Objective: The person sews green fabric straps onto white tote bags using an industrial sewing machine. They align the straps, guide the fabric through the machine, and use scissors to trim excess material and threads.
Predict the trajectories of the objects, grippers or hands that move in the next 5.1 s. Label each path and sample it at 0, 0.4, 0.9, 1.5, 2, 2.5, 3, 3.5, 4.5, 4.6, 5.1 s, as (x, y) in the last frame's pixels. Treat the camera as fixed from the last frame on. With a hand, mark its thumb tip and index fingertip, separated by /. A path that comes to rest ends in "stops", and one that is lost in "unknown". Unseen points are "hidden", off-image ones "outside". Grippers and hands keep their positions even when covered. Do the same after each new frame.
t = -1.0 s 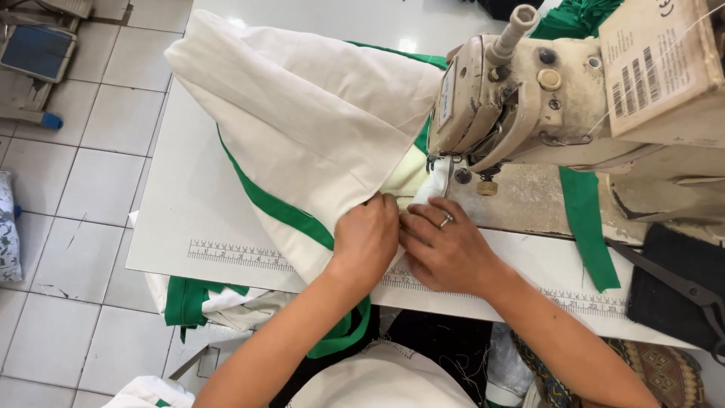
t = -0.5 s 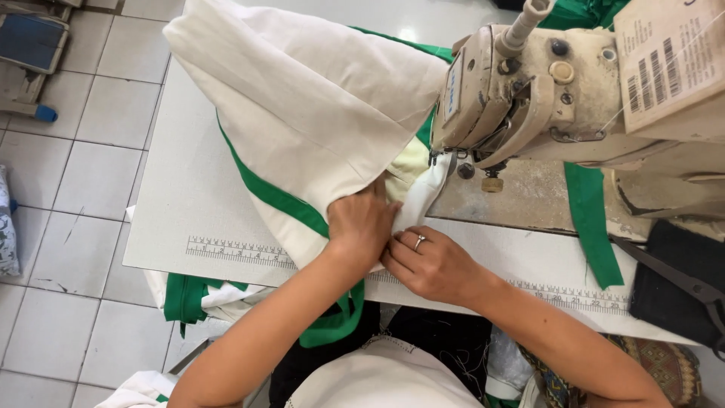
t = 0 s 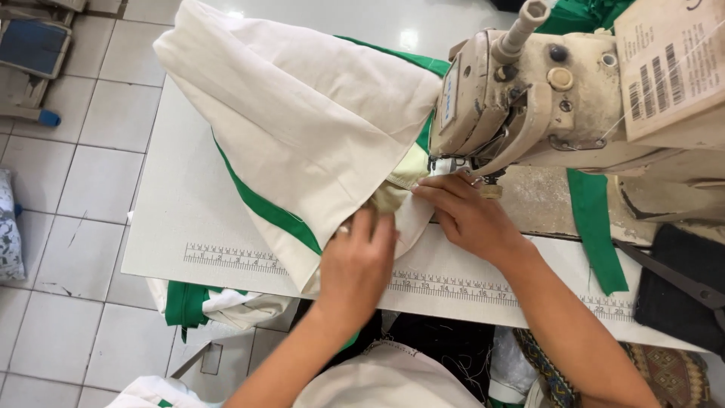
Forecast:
white tote bag with green straps: (312, 136) (310, 137) (310, 136) (307, 135) (304, 139) (306, 142) (304, 149) (302, 147) (309, 138) stops
large black scissors: (689, 287) (689, 287) (689, 287) (689, 287) (703, 283) (545, 301) (536, 288) (689, 266) (681, 270) stops
left hand: (390, 234)/(387, 213) (407, 248)/(380, 232) (406, 245)/(382, 224) (398, 237)/(395, 242) (385, 238)/(382, 240) (391, 238)/(387, 238) (399, 256)/(392, 255) (428, 277)/(424, 265) (403, 248)/(395, 231) (403, 248)/(399, 236) (394, 241)/(391, 234)
right hand: (435, 201)/(414, 191) (426, 200)/(410, 193) (408, 219)/(402, 219) (461, 241)/(454, 225) (656, 262)/(660, 240) (444, 272)/(454, 263) (439, 260)/(439, 258) (643, 260)/(642, 241) (424, 209)/(428, 206) (422, 210)/(427, 206) (416, 207)/(421, 207)

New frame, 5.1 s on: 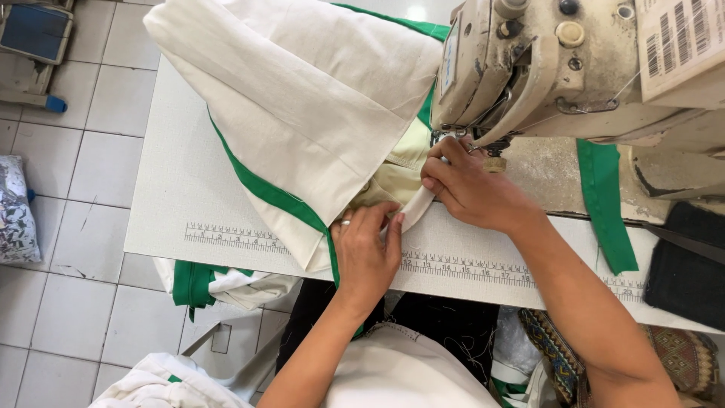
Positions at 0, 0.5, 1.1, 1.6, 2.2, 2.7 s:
white tote bag with green straps: (308, 111) (308, 110) (307, 111) (310, 123) (312, 124) (318, 158)
left hand: (400, 216)/(397, 209) (402, 211)/(390, 206) (390, 212)/(386, 205) (393, 209)/(397, 222) (384, 221)/(388, 226) (425, 247)/(424, 229)
right hand: (423, 182)/(428, 182) (419, 182)/(432, 177) (415, 179)/(428, 175) (415, 185)/(420, 169) (419, 187)/(416, 194) (439, 240)/(414, 205)

